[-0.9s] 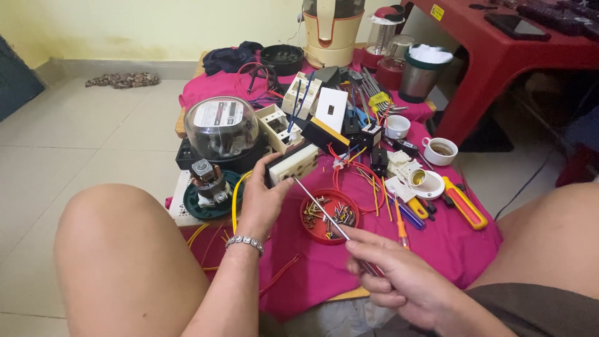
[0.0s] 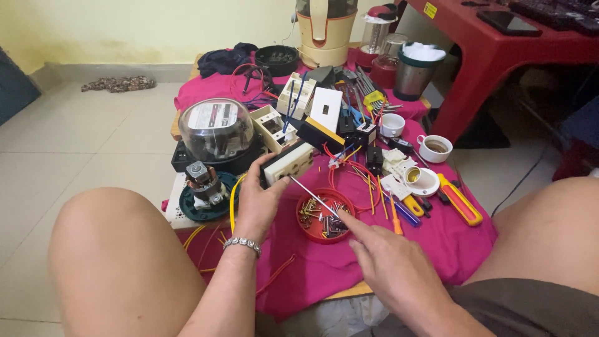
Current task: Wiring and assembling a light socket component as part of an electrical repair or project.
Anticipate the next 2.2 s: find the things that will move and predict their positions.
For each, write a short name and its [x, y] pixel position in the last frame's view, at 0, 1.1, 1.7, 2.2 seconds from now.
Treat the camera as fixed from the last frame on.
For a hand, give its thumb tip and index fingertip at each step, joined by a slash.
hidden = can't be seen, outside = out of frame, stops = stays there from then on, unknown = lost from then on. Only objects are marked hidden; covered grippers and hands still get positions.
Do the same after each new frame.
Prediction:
red-handled screwdriver: [333, 214] [334, 226] [339, 224] [339, 220]
right hand: [356, 248]/[343, 213] [352, 237]/[334, 220] [366, 234]/[345, 227] [349, 242]/[340, 218]

